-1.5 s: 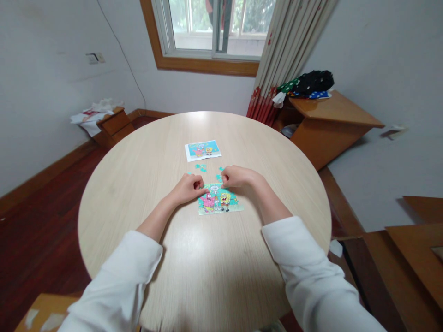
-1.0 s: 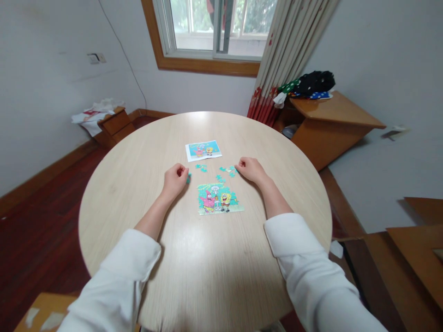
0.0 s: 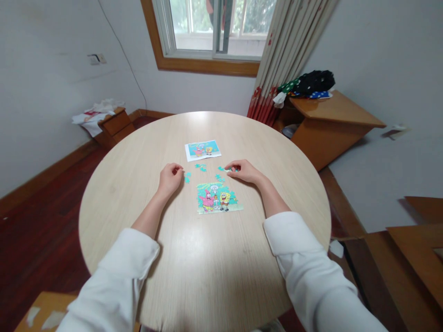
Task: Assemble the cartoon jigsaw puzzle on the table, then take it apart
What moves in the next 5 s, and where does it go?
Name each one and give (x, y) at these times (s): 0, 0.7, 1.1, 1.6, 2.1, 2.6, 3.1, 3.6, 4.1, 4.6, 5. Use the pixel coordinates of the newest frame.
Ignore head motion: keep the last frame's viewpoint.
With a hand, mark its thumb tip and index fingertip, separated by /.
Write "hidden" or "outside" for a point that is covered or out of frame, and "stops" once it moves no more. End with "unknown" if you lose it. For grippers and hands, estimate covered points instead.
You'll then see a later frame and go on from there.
pale green puzzle piece: (229, 170) (229, 169) (228, 170) (227, 168) (229, 167) (228, 166) (229, 167) (230, 168) (229, 167) (229, 163) (202, 169)
left hand: (181, 171)/(182, 172) (174, 169)/(175, 166) (174, 168)/(176, 166) (174, 169)/(176, 167) (191, 177)/(190, 173) (189, 180)/(189, 177) (186, 174)/(186, 173) (181, 170)/(181, 170) (182, 169)/(181, 169) (182, 170)/(181, 170) (191, 179)/(189, 181)
right hand: (228, 174)/(225, 170) (234, 170)/(230, 168) (231, 167)/(229, 167) (226, 170)/(226, 169) (229, 168)/(226, 167) (227, 168)/(228, 168) (228, 168)/(226, 166) (229, 168)/(227, 167) (229, 168)/(228, 168) (229, 165)/(226, 162) (202, 171)/(200, 172)

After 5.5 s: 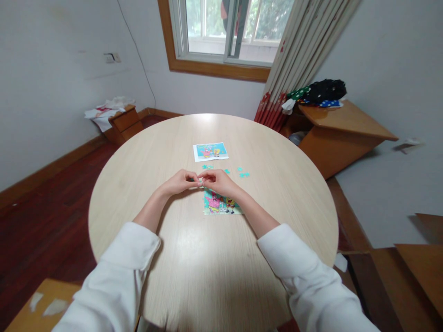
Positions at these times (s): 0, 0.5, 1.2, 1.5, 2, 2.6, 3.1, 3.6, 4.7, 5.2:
pale green puzzle piece: (201, 181) (201, 188) (201, 211) stops
left hand: (204, 186)/(199, 188) (197, 173)/(194, 182) (196, 173)/(194, 180) (195, 173)/(194, 181) (195, 173)/(194, 180) (195, 172)/(193, 178) (190, 168)/(187, 174) (187, 170)/(186, 171) (191, 175)/(193, 175) (196, 179)/(197, 175)
right hand: (201, 184)/(198, 182) (205, 188)/(198, 190) (201, 211)/(200, 211) (202, 211)/(201, 212) (202, 211)/(201, 212) (201, 194)/(202, 194) (249, 164)/(248, 161) (249, 164)/(246, 163) (214, 174)/(209, 169) (214, 173)/(209, 168)

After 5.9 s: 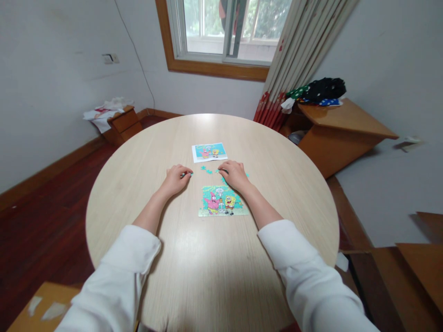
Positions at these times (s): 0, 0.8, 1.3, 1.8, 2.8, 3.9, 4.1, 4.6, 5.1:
light turquoise patterned puzzle piece: (219, 171) (219, 171) (213, 173) (198, 190) (200, 188) (200, 188) (200, 188) (202, 188) (204, 188)
left hand: (189, 174)/(192, 174) (189, 174)/(192, 174) (190, 174)/(192, 174) (191, 175)/(192, 176) (197, 182)/(194, 184) (198, 189)/(194, 188) (199, 189)/(194, 188) (200, 189)/(194, 189) (204, 188)/(202, 187)
right hand: (220, 171)/(218, 171) (225, 173)/(221, 175) (216, 171)/(210, 170) (201, 185)/(194, 189) (200, 185)/(195, 188) (201, 185)/(196, 186) (201, 185)/(196, 186) (207, 173)/(207, 171) (229, 171)/(229, 170)

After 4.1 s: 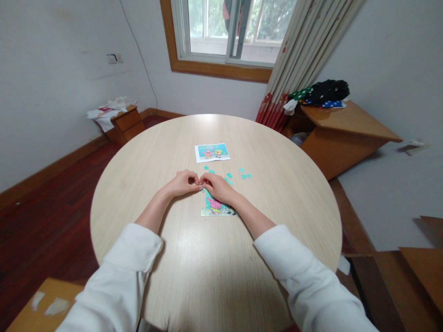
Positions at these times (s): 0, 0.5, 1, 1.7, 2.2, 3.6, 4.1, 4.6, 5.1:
turquoise puzzle piece: hidden hidden (230, 174) (229, 174) (229, 174) (204, 191) (221, 179) (242, 198) (246, 196)
left hand: (202, 188)/(197, 188) (203, 188)/(197, 188) (207, 187)/(205, 186) (194, 171)/(191, 176) stops
right hand: (204, 185)/(199, 185) (210, 173)/(210, 171) (232, 172)/(232, 170) (229, 177)/(229, 173) (230, 177)/(231, 174) (204, 189)/(203, 189) (218, 182)/(215, 180) (245, 200)/(248, 198) (245, 198)/(243, 197)

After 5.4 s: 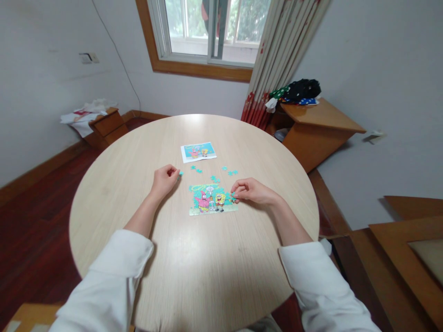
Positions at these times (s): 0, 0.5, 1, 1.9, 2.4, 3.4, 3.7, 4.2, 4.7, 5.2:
right hand: (232, 198)/(233, 195) (232, 203)/(234, 201) (231, 202)/(235, 201) (234, 175)/(235, 169) (233, 170)/(231, 169) (223, 169)/(224, 167) (225, 168)/(223, 167) (223, 168)/(221, 169) (223, 168)/(225, 166) (222, 170)/(222, 168)

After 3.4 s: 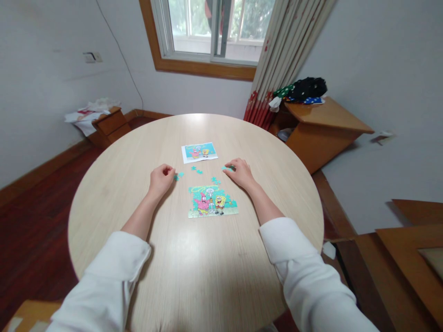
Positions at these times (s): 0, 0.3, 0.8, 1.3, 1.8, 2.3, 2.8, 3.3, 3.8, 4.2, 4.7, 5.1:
turquoise puzzle piece: (226, 170) (227, 169) (226, 169) (226, 170) (224, 170) (222, 186) stops
left hand: (174, 170)/(173, 173) (174, 170)/(173, 173) (174, 170)/(174, 174) (174, 170)/(173, 174) (174, 171)/(174, 174) (174, 170)/(174, 174) (174, 170)/(174, 174) (174, 170)/(174, 174) (174, 170)/(173, 174) (170, 169)/(170, 173) (178, 176)/(178, 171) (179, 178)/(178, 173)
right hand: (224, 170)/(225, 168) (226, 169)/(224, 168) (224, 169)/(222, 170) (224, 169)/(226, 167) (223, 171)/(223, 169) (222, 189)/(221, 185) (222, 189)/(222, 186) (224, 188)/(224, 184) (229, 170)/(234, 169) (232, 174)/(232, 169) stops

